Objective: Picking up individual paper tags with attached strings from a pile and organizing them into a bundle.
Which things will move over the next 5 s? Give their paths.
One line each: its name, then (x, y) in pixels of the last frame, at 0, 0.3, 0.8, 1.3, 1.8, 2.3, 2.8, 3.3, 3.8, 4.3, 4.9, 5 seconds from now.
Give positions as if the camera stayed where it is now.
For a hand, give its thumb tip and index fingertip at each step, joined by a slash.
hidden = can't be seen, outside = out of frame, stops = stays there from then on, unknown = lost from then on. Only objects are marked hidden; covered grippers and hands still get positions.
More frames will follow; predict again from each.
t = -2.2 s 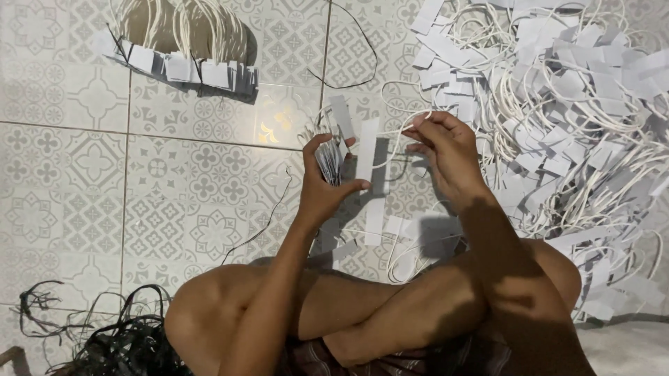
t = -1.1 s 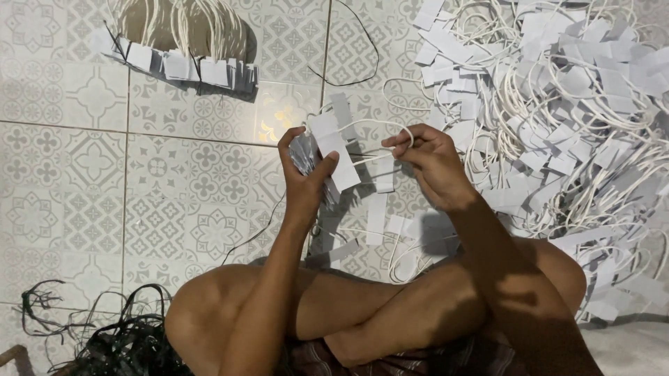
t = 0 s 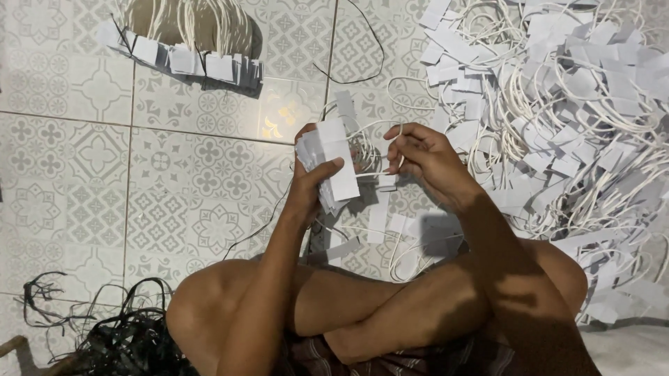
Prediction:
bundle of white paper tags with strings: (318, 167) (332, 176) (317, 173) (297, 167) (298, 161) (322, 167) (330, 165) (327, 163) (316, 167) stops
white paper tag with string loop: (339, 158) (333, 175) hidden hidden hidden hidden hidden hidden hidden hidden hidden hidden
white paper tag with string loop: (388, 178) (389, 176) (390, 174) (391, 172) (373, 142) (339, 181) (347, 184) (347, 181) (327, 184) hidden hidden hidden
white paper tags with string loops: hidden hidden hidden hidden hidden hidden hidden hidden hidden hidden (417, 81) (403, 104)
left hand: (345, 161)/(320, 126) (344, 172)/(329, 128) (319, 167)/(315, 125) (288, 139)/(301, 148) (296, 143)/(276, 119) (335, 160)/(308, 131) (347, 165)/(327, 135) (340, 160)/(317, 133) (323, 148)/(302, 128) stops
right hand: (398, 139)/(388, 133) (377, 148)/(374, 142) (371, 161)/(371, 129) (365, 205)/(364, 194) (418, 124)/(420, 121) (366, 164)/(366, 162) (356, 189)/(362, 169) (354, 186)/(355, 171) (417, 154)/(431, 127) (390, 174)/(390, 145) (414, 143)/(403, 127) (419, 133)/(408, 116)

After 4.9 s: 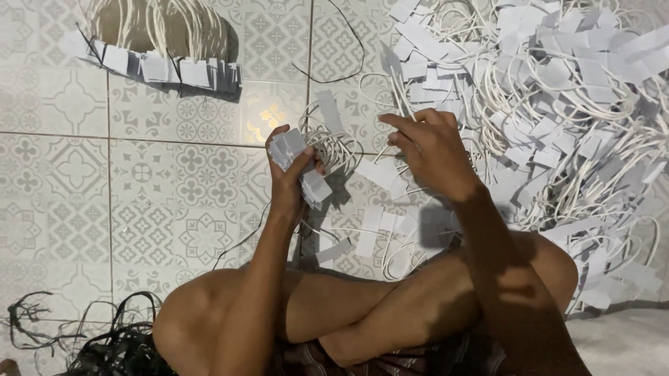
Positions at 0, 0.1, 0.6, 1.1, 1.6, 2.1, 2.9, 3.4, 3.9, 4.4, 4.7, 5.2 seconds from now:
bundle of white paper tags with strings: (302, 165) (302, 165) (304, 166) (311, 170) (318, 174) (317, 173) (322, 173) (329, 180) (308, 168) (307, 168) (306, 168) (301, 166)
white paper tags with string loops: (395, 75) (383, 99) (406, 156) (345, 157) (314, 162) (316, 165) (317, 164) (329, 168) hidden hidden hidden hidden
left hand: (309, 147)/(288, 128) (311, 148)/(289, 128) (314, 148)/(291, 126) (310, 155)/(300, 133) (336, 170)/(310, 131) (332, 178)/(298, 121) (332, 182)/(312, 134) (339, 190)/(325, 141) (316, 156)/(288, 127) (316, 154)/(289, 128) (314, 154)/(287, 130) (307, 148)/(280, 128)
right hand: (396, 137)/(385, 121) (401, 127)/(389, 111) (417, 137)/(409, 123) (405, 121)/(396, 118) (360, 155)/(363, 126) (369, 148)/(365, 136) (360, 167)/(354, 132) (363, 171)/(353, 148) (402, 124)/(408, 107) (387, 113)/(389, 106) (363, 112)/(371, 100) (400, 130)/(407, 122)

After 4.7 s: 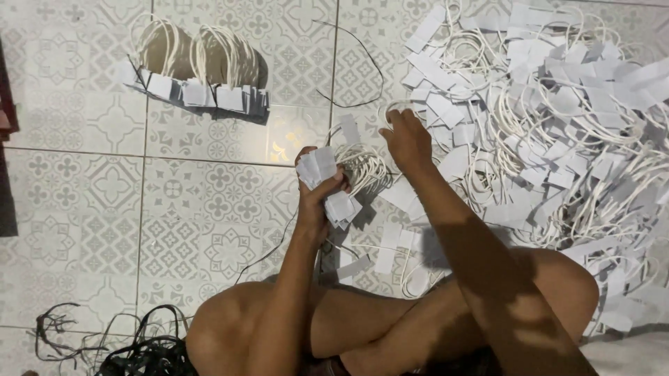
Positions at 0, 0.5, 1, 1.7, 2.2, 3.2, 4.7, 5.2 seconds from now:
bundle of white paper tags with strings: (331, 185) (326, 183) (337, 190) (340, 197) (344, 203) (345, 214) (324, 186) (324, 188)
white paper tag with string loop: hidden (404, 159) (369, 186) (343, 197) (344, 203) (342, 214) hidden hidden
left hand: (340, 172)/(314, 149) (332, 166)/(306, 147) (352, 189)/(328, 153) (344, 200)/(334, 157) (350, 204)/(342, 164) (354, 217)/(353, 174) (329, 171)/(316, 146) (331, 173)/(317, 148)
right hand: (382, 133)/(389, 122) (422, 151)/(428, 144) (437, 138)/(431, 147) (405, 161)/(396, 152) (383, 180)/(372, 160) (390, 196)/(375, 170) (414, 177)/(417, 179) (422, 197)/(423, 191)

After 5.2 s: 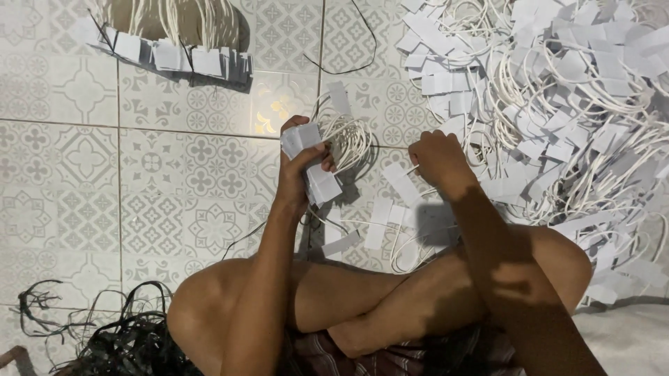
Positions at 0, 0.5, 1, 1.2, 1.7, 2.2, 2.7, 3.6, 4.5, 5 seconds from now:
bundle of white paper tags with strings: (314, 163) (322, 167) (336, 175) (323, 164) (321, 161) (323, 160) (324, 160) (319, 165) (321, 165) (312, 252)
white paper tag with string loop: (402, 185) (369, 172) (342, 173) (327, 164) (327, 157) (331, 157) (346, 175) (325, 174) hidden hidden
small bunch of white tags with strings: hidden hidden hidden hidden hidden hidden hidden (445, 73) (423, 48) (388, 253)
left hand: (320, 146)/(306, 119) (328, 146)/(320, 123) (352, 171)/(337, 132) (333, 155)/(309, 124) (340, 159)/(304, 113) (341, 160)/(308, 116) (340, 158)/(311, 121) (306, 137)/(302, 122) (317, 138)/(307, 124) (302, 232)/(310, 196)
right hand: (419, 172)/(420, 166) (386, 160)/(386, 153) (365, 151)/(367, 140) (359, 160)/(370, 158) (348, 167)/(354, 167) (349, 170)/(361, 171) (350, 179)/(359, 180) (347, 202)/(372, 190) (429, 83)/(432, 78) (478, 242)/(459, 232)

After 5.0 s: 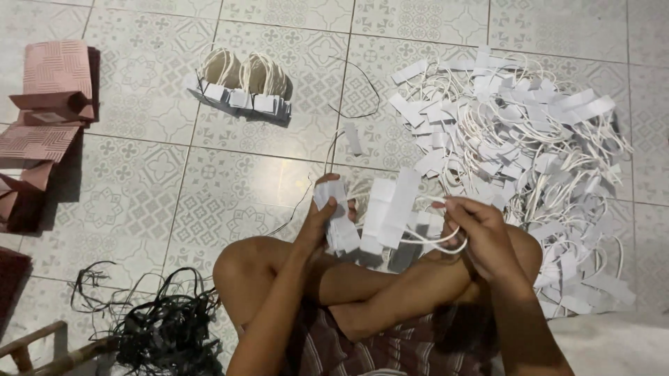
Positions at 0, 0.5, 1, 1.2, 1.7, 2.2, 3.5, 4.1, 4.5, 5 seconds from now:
bundle of white paper tags with strings: (337, 215) (374, 326) (370, 339) (362, 338) (344, 303) (313, 289) (307, 236) (315, 233) (315, 230) (315, 242)
small bunch of white tags with strings: (391, 209) (392, 321) (383, 347) (368, 352) hidden hidden hidden hidden hidden hidden
pair of white tags with strings: hidden hidden hidden hidden hidden (381, 218) (389, 219) (382, 214) (385, 213) (377, 239)
left hand: (332, 192)/(337, 179) (389, 328)/(375, 279) (383, 354)/(354, 300) (364, 348)/(339, 287) (337, 331)/(329, 260) (278, 294)/(295, 252) (277, 217)/(309, 221) (306, 219)/(312, 214) (310, 216)/(310, 207) (302, 228)/(313, 212)
right hand: (453, 205)/(441, 204) (437, 299)/(441, 284) outside/(396, 352) outside/(387, 359) (348, 353)/(353, 317) (336, 339)/(325, 307) (393, 192)/(394, 189) (401, 207)/(399, 203) (415, 212)/(414, 203) (429, 221)/(423, 217)

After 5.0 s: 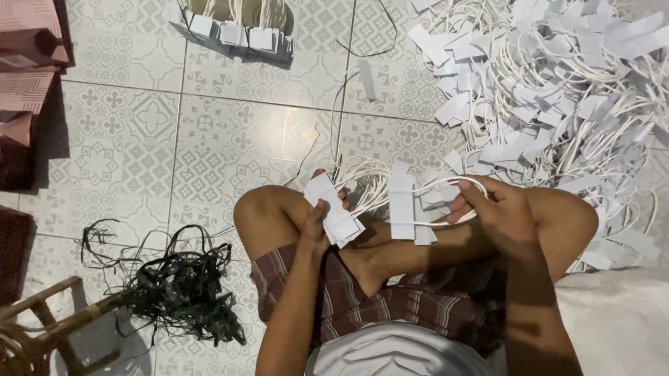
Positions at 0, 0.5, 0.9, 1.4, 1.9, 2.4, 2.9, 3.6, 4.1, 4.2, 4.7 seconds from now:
bundle of white paper tags with strings: (333, 209) (349, 231) (374, 248) (383, 243) (383, 248) (390, 251) (359, 216) (389, 232) (377, 229) (379, 229) (336, 201)
pair of white tags with strings: (405, 207) (429, 254) (379, 244) (393, 236) hidden hidden hidden hidden hidden hidden hidden
left hand: (320, 194)/(330, 176) (344, 233)/(341, 191) (359, 266)/(368, 199) (385, 250)/(378, 196) (377, 235)/(383, 197) (396, 263)/(390, 199) (342, 203)/(362, 192) (381, 219)/(393, 200) (397, 243)/(359, 191) (400, 248)/(360, 192) (338, 191)/(337, 185)
right hand: (464, 187)/(455, 182) (502, 209)/(492, 238) (439, 205)/(426, 208) (390, 268)/(416, 194) (373, 291)/(380, 210) (404, 301)/(371, 235) (427, 299)/(432, 223) (434, 268)/(434, 249) (373, 237)/(368, 203) (373, 242)/(369, 206) (469, 139)/(482, 131)

